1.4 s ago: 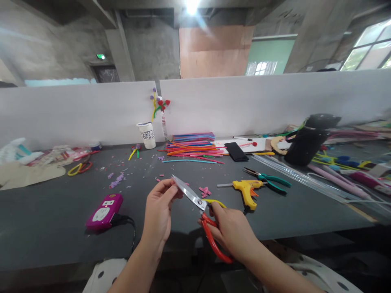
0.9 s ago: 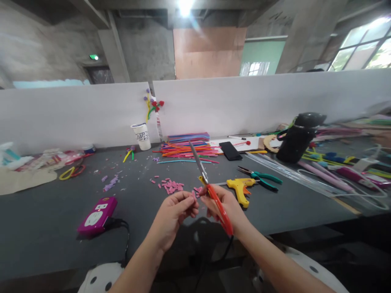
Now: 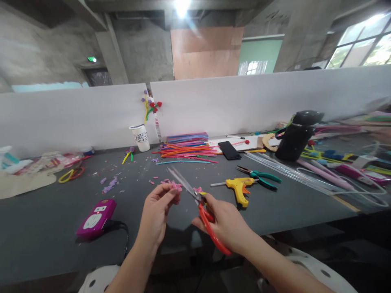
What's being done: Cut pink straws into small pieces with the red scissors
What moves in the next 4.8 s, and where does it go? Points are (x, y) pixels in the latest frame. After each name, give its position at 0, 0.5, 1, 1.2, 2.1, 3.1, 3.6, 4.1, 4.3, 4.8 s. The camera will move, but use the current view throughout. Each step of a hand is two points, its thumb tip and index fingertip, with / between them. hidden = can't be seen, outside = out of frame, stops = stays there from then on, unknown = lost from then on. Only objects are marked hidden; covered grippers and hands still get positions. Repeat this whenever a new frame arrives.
red and yellow handled scissors: (200, 203) (199, 208) (199, 208) (199, 208) (208, 185) (207, 187) (207, 192) (200, 209) stops
small pink straw piece: (177, 189) (171, 187) (171, 186) (171, 186) (196, 200) (201, 205) (186, 195) (172, 186) (169, 185) (167, 184)
left hand: (177, 191)/(177, 190) (173, 189)/(174, 187) (173, 189)/(174, 187) (172, 190)/(174, 187) (195, 203)/(196, 207) (200, 207)/(201, 211) (187, 196)/(186, 197) (171, 189)/(172, 187) stops
right hand: (196, 218)/(203, 209) (197, 224)/(205, 214) (196, 223)/(205, 215) (196, 222)/(205, 215) (200, 197)/(201, 200) (201, 201)/(202, 203) (203, 207)/(206, 209) (196, 226)/(204, 214) (196, 224)/(204, 215) (198, 220)/(204, 215)

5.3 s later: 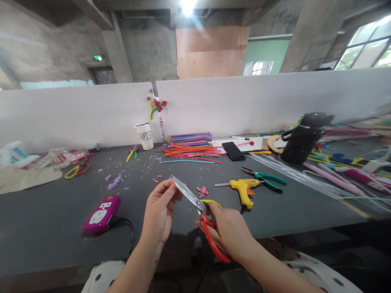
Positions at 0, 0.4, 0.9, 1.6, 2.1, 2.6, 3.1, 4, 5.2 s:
red and yellow handled scissors: (202, 208) (202, 208) (210, 198) (200, 206) stops
small pink straw piece: (173, 182) (172, 182) (185, 186) (175, 183) stops
left hand: (176, 186)/(177, 186) (174, 186)/(176, 185) (186, 191)/(187, 193) (176, 187)/(177, 187) stops
right hand: (199, 220)/(208, 216) (199, 220)/(208, 217) (204, 206)/(212, 212) (198, 218)/(206, 211) stops

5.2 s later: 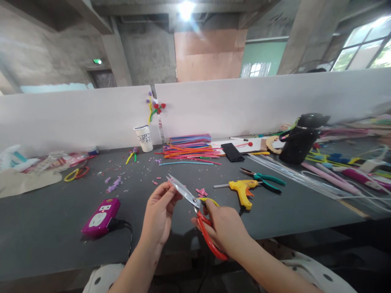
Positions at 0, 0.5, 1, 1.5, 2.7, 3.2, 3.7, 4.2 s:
red and yellow handled scissors: (198, 206) (198, 206) (198, 206) (208, 191) (204, 204) (200, 209) stops
small pink straw piece: (173, 185) (173, 184) (173, 184) (191, 196) (183, 191) (173, 186) stops
left hand: (174, 188)/(175, 187) (175, 189)/(176, 187) (175, 189)/(175, 187) (190, 196)/(192, 198) (184, 193)/(182, 194) (177, 192)/(176, 193) (176, 192)/(176, 191) (175, 191)/(176, 190)
right hand: (197, 216)/(205, 214) (195, 215)/(206, 215) (196, 216)/(206, 216) (200, 203)/(205, 206) (201, 215)/(206, 206) (199, 219)/(206, 213) stops

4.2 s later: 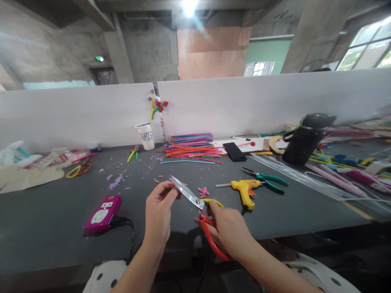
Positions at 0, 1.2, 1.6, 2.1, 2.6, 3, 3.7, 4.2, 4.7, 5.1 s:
red and yellow handled scissors: (202, 208) (204, 207) (204, 207) (204, 207) (216, 186) (214, 183) (213, 188) (206, 209) stops
small pink straw piece: (175, 184) (176, 183) (176, 183) (175, 182) (194, 194) (210, 208) (197, 196) (180, 185) stops
left hand: (178, 189)/(179, 188) (176, 187)/(177, 185) (177, 187)/(177, 184) (176, 186)/(177, 184) (196, 197)/(197, 200) (209, 210)/(211, 214) (198, 198)/(197, 201) (182, 189)/(185, 190) (181, 188)/(184, 188) (180, 187)/(182, 187)
right hand: (200, 217)/(209, 215) (200, 219)/(209, 213) (200, 218)/(210, 215) (201, 217)/(211, 216) (208, 195)/(211, 201) (208, 199)/(210, 202) (206, 202)/(211, 202) (202, 224)/(211, 215) (203, 220)/(211, 219) (203, 218)/(213, 219)

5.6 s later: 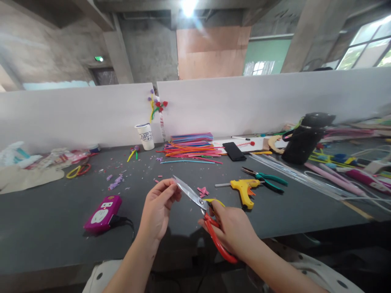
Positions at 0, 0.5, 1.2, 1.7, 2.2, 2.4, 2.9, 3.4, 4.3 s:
red and yellow handled scissors: (205, 208) (204, 209) (207, 207) (205, 208) (204, 209) (204, 209) (204, 208) (204, 208) (209, 183)
small pink straw piece: (176, 182) (175, 182) (178, 184) (176, 183) (175, 183) (175, 183) (175, 181) (175, 182) (204, 205)
left hand: (175, 186)/(177, 186) (175, 186)/(177, 186) (177, 186)/(179, 186) (176, 186)/(177, 186) (176, 185)/(176, 186) (175, 185)/(176, 186) (175, 185)/(175, 185) (175, 184)/(177, 187) (204, 204)/(205, 210)
right hand: (203, 219)/(212, 216) (202, 220)/(212, 217) (203, 216)/(213, 216) (201, 220)/(211, 217) (203, 219)/(211, 219) (202, 220)/(211, 218) (201, 219)/(211, 217) (202, 220)/(210, 219) (203, 198)/(204, 201)

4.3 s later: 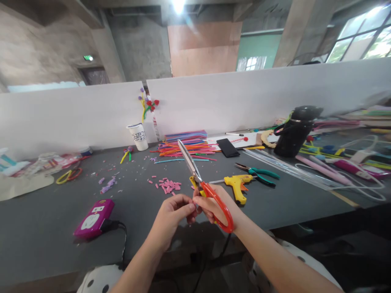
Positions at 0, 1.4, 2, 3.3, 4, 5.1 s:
red and yellow handled scissors: (200, 181) (198, 202) (195, 206) (195, 207) (212, 179) (201, 186)
small pink straw piece: (195, 204) (171, 187) (164, 182) (162, 181) hidden hidden
left hand: (195, 203)/(196, 209) (171, 189)/(171, 189) (164, 188)/(165, 188) (162, 186)/(164, 185) (187, 197)/(190, 199) (185, 196)/(187, 197)
right hand: (194, 197)/(195, 199) (192, 216)/(200, 208) (190, 220)/(200, 211) (191, 217)/(202, 212) (207, 185)/(214, 191) (197, 192)/(201, 198)

